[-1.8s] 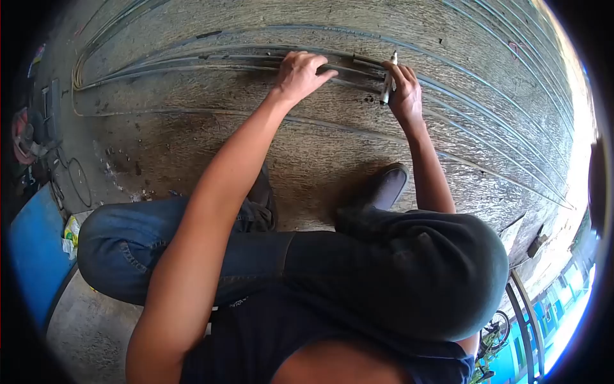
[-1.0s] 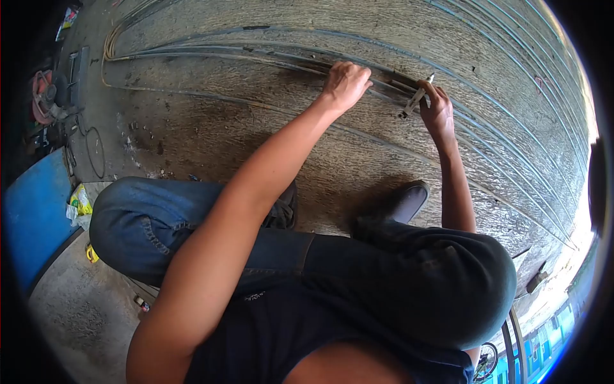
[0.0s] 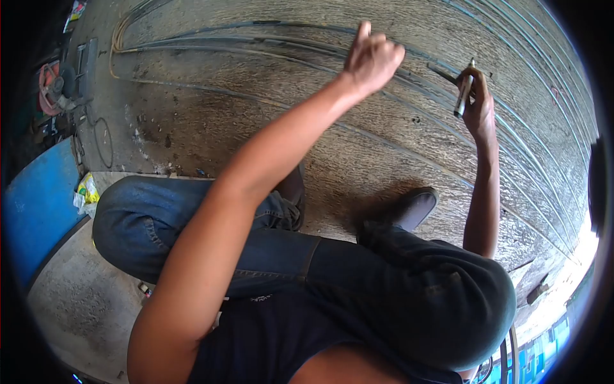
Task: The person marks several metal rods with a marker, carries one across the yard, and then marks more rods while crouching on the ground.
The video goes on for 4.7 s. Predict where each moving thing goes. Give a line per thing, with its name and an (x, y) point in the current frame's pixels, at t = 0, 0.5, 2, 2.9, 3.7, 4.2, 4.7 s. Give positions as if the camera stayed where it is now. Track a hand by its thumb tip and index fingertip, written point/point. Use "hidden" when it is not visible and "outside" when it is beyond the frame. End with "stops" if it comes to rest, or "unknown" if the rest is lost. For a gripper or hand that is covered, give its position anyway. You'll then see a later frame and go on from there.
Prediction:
white marker pen: (464, 91) (462, 87) (527, 129) hidden hidden hidden hidden
short straight steel rod: (526, 144) (531, 145) (508, 94) hidden hidden hidden hidden
left hand: (400, 58)/(385, 58) (402, 75)/(388, 66) outside unknown
right hand: (462, 83)/(463, 70) (447, 80)/(460, 64) (516, 121)/(523, 109) unknown

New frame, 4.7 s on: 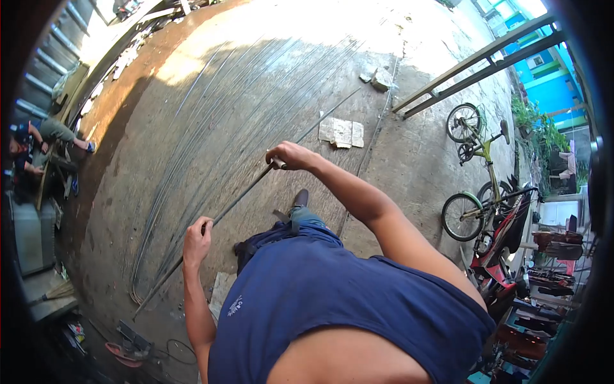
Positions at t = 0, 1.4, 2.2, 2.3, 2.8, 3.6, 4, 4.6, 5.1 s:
white marker pen: (277, 163) (411, 16) outside outside outside outside outside outside (401, 6)
short straight steel rod: (272, 166) (400, 9) outside outside outside outside outside outside (398, 2)
left hand: (210, 223)/(210, 222) (378, 6)/(376, 8) outside outside outside outside outside outside (398, 3)/(396, 3)
right hand: (278, 167)/(271, 165) (406, 10)/(405, 12) outside outside outside outside outside outside (402, 6)/(400, 5)

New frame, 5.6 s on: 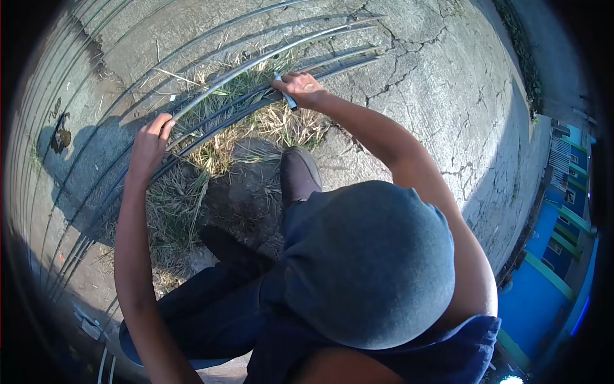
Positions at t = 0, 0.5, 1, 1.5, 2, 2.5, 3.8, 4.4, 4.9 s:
white marker pen: (285, 91) (296, 106) (303, 55) (286, 68) (265, 101) (263, 101) (264, 99) (267, 96) (267, 92)
short straight steel rod: (219, 84) (221, 93) (231, 88) (219, 99) (215, 124) (217, 125) (228, 117) stops
left hand: (172, 123)/(169, 117) (176, 127)/(175, 121) (179, 130)/(177, 125) (151, 149)/(150, 140) (154, 173)/(153, 165) (157, 172)/(156, 164) (197, 142)/(192, 140) (195, 139)/(192, 137) (194, 138)/(187, 127)
right hand: (288, 93)/(272, 85) (297, 109)/(284, 103) (300, 66)/(294, 47) (279, 68)/(271, 64) (258, 101)/(252, 96) (257, 108)/(253, 95) (265, 103)/(254, 94) (265, 100)/(256, 91) (267, 96)/(257, 87)

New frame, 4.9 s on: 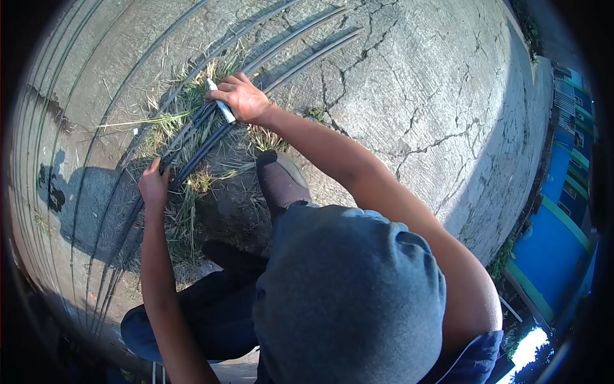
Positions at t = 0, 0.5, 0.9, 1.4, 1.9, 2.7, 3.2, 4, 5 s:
white marker pen: (221, 101) (219, 102) (220, 102) (219, 100) (262, 56) (197, 45) (47, 208) (120, 234) (121, 232)
short straight steel rod: (198, 125) (198, 124) (199, 124) (197, 121) (201, 117) (197, 108) (197, 108) (158, 176) (151, 195)
left hand: (167, 167)/(157, 158) (168, 167)/(158, 159) (169, 166)/(160, 161) (168, 166)/(158, 160) (157, 182)/(151, 176) (122, 197)/(124, 192) (76, 273)/(75, 268) (99, 259)/(98, 257) (106, 246)/(100, 239)
right hand: (222, 104)/(207, 99) (222, 106)/(207, 101) (221, 105)/(208, 99) (220, 106)/(207, 97) (269, 58)/(254, 48) (196, 50)/(187, 37) (51, 218)/(46, 203) (124, 239)/(117, 233) (125, 233)/(118, 233)

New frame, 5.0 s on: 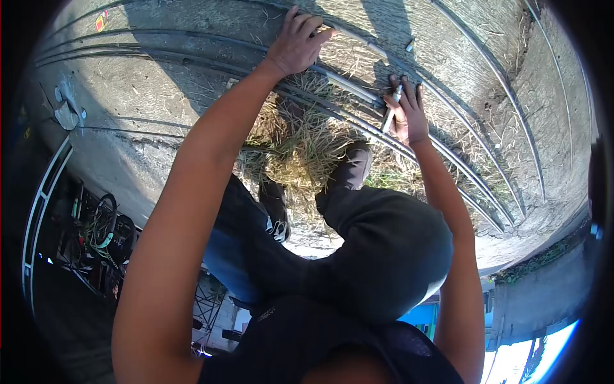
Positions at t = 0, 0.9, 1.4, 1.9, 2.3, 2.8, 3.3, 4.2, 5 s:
white marker pen: (392, 108) (374, 80) (361, 73) (355, 82) (355, 80) (358, 72) (355, 78) stops
left hand: (318, 41)/(335, 32) (318, 40)/(327, 19) stops
right hand: (386, 110)/(386, 98) (362, 72)/(351, 71) (333, 63)/(335, 65) (328, 72)/(335, 68) (325, 73)/(332, 70) (330, 70)/(335, 69) (327, 72)/(332, 71) stops

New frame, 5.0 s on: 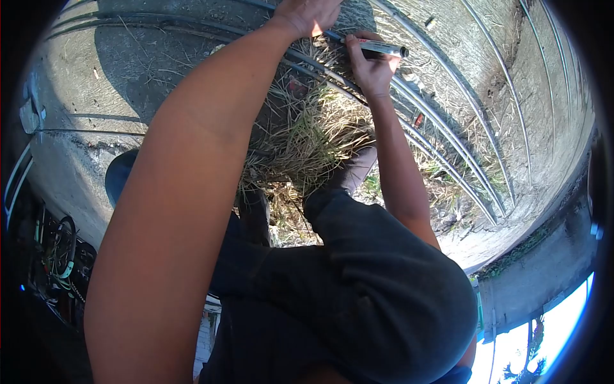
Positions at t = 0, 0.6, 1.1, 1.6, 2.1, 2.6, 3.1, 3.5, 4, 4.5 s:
white marker pen: (377, 47) (378, 47) (380, 47) (376, 47) (373, 47) (376, 48) (375, 48) (374, 47) (380, 46) (393, 95)
right hand: (343, 39)/(348, 39) (347, 37)/(351, 37) (347, 35)/(352, 35) (343, 39)/(350, 39) (344, 38)/(349, 39) (342, 39)/(348, 39) (342, 40)/(349, 39) (342, 39)/(348, 38) (345, 39)/(350, 40) (385, 85)/(386, 74)

